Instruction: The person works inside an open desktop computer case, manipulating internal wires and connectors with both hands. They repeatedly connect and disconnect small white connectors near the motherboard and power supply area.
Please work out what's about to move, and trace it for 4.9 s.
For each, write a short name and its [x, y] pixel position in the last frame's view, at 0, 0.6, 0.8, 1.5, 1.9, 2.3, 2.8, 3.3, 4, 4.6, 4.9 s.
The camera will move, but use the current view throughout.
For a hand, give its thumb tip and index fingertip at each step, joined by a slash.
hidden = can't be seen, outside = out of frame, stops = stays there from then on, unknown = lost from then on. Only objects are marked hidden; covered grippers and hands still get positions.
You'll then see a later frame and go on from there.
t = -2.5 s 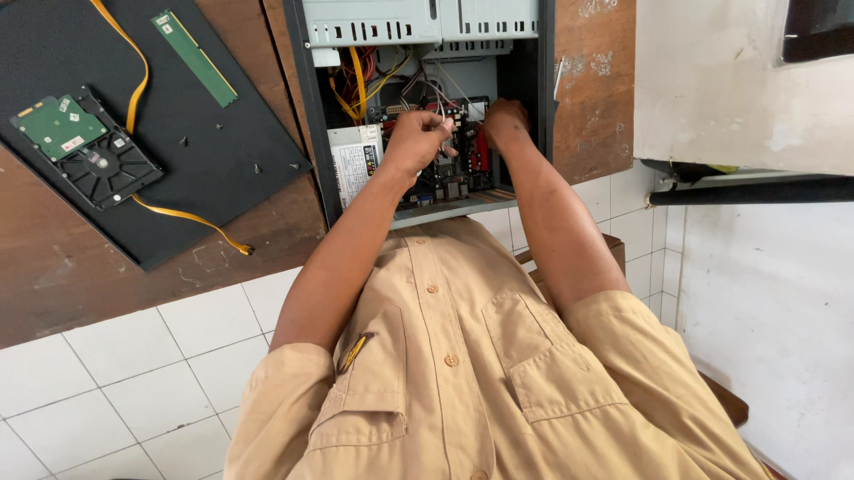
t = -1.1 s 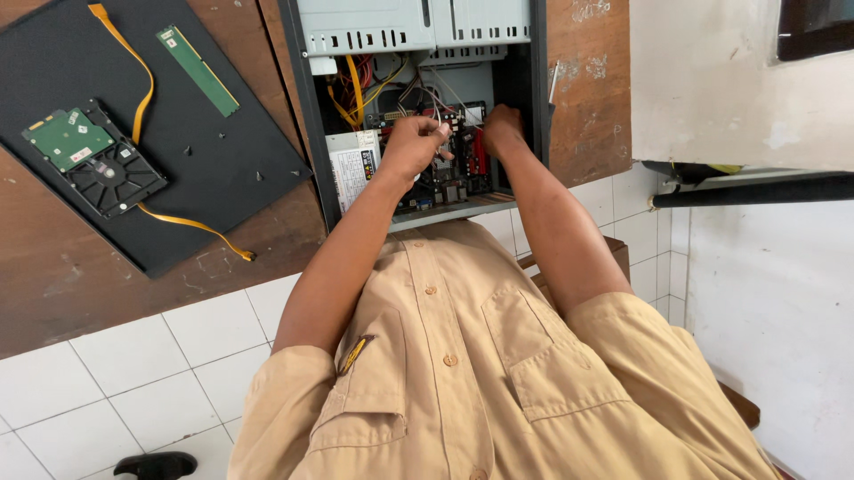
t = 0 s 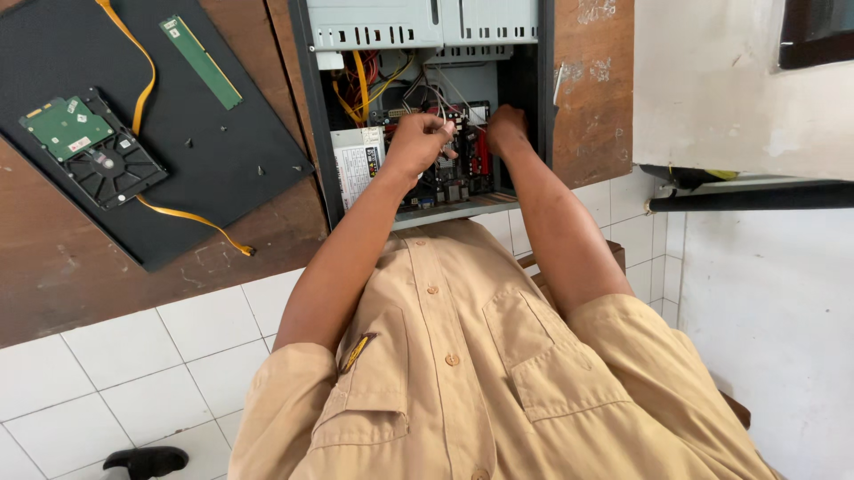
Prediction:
right hand: [498, 140]/[502, 132] [497, 145]/[498, 136] [498, 147]/[497, 138] [502, 137]/[497, 135] [499, 139]/[499, 138] [502, 135]/[500, 135] [497, 140]/[494, 137] [461, 147]/[451, 145] [488, 133]/[486, 139] [503, 130]/[503, 136] [497, 132]/[501, 133]

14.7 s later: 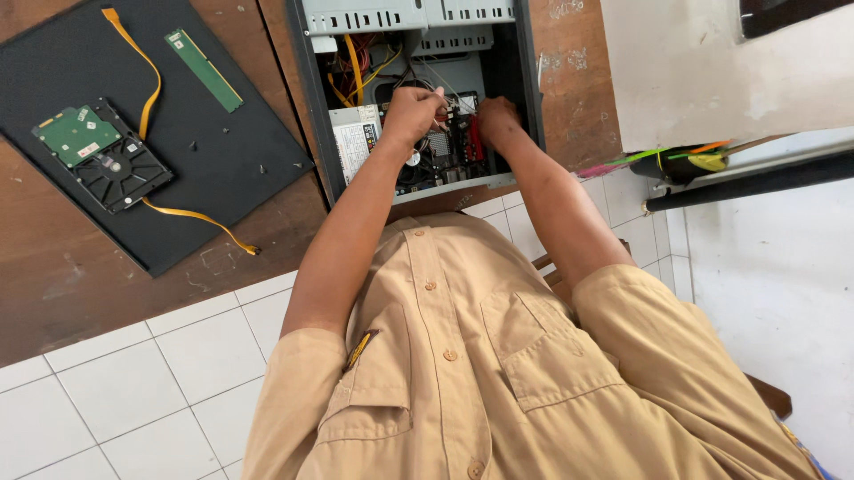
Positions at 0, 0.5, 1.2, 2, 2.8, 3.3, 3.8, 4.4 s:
bundle of thin front-panel wires with connectors: [440, 91] [436, 92] [435, 101] [436, 100] [431, 100] [430, 101] [428, 101] [425, 107]
right hand: [486, 123]/[489, 128] [489, 127]/[486, 127] [476, 133]/[474, 131] [476, 135]/[478, 133] [472, 135]/[472, 135] [470, 133]/[470, 133] [466, 144]/[476, 136] [462, 144]/[464, 139]

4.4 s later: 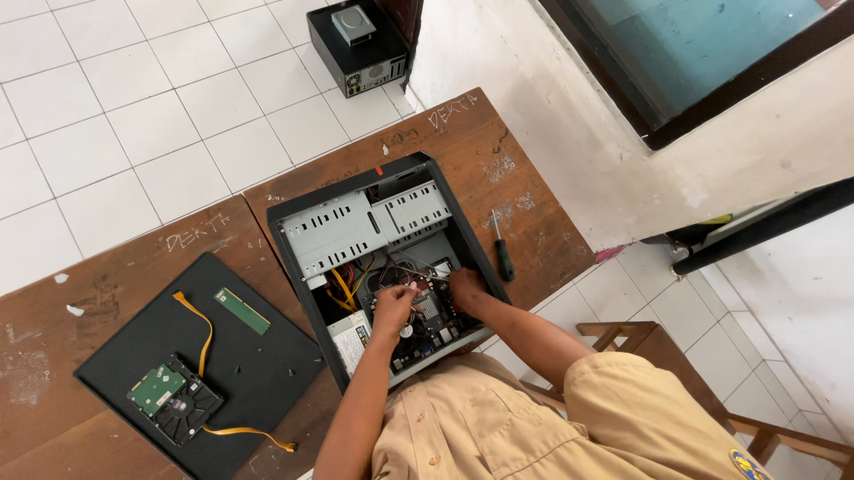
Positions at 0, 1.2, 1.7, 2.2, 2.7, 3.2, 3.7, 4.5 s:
bundle of thin front-panel wires with connectors: [414, 283] [416, 282] [414, 287] [416, 285] [416, 289] [416, 290] [421, 276] [431, 276]
left hand: [416, 285]/[423, 293] [422, 287]/[426, 293] [411, 290]/[420, 281] [418, 298]/[410, 269] [420, 300]/[411, 269] [420, 298]/[412, 274] [430, 286]/[420, 261] [428, 290]/[428, 264]
right hand: [458, 294]/[458, 289] [466, 299]/[465, 290] [459, 291]/[463, 287] [438, 286]/[433, 281] [427, 299]/[424, 301] [429, 301]/[427, 298] [434, 288]/[431, 281] [452, 262]/[457, 273]

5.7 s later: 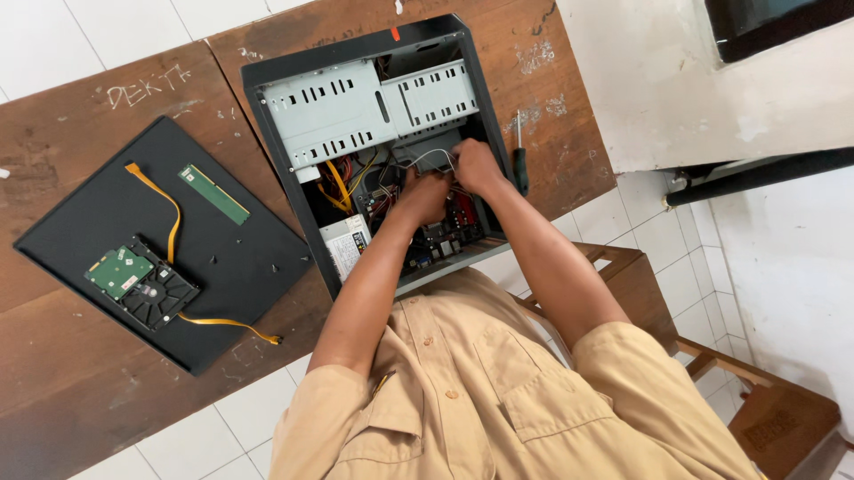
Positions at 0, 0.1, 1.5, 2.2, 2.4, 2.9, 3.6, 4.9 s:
bundle of thin front-panel wires with connectors: [442, 163] [440, 164] [429, 180] [434, 178] [431, 181] [427, 183] [424, 193] [426, 194]
left hand: [438, 200]/[451, 178] [441, 199]/[452, 178] [438, 175]/[442, 179] [451, 182]/[452, 178] [445, 190]/[446, 193] [439, 191]/[441, 194] [429, 208]/[426, 195] [434, 208]/[399, 173]
right hand: [456, 170]/[454, 167] [453, 163]/[451, 168] [445, 195]/[440, 191] [447, 203]/[443, 203] [445, 204]/[442, 205] [444, 205]/[437, 206] [440, 206]/[436, 205] [442, 214]/[442, 200]

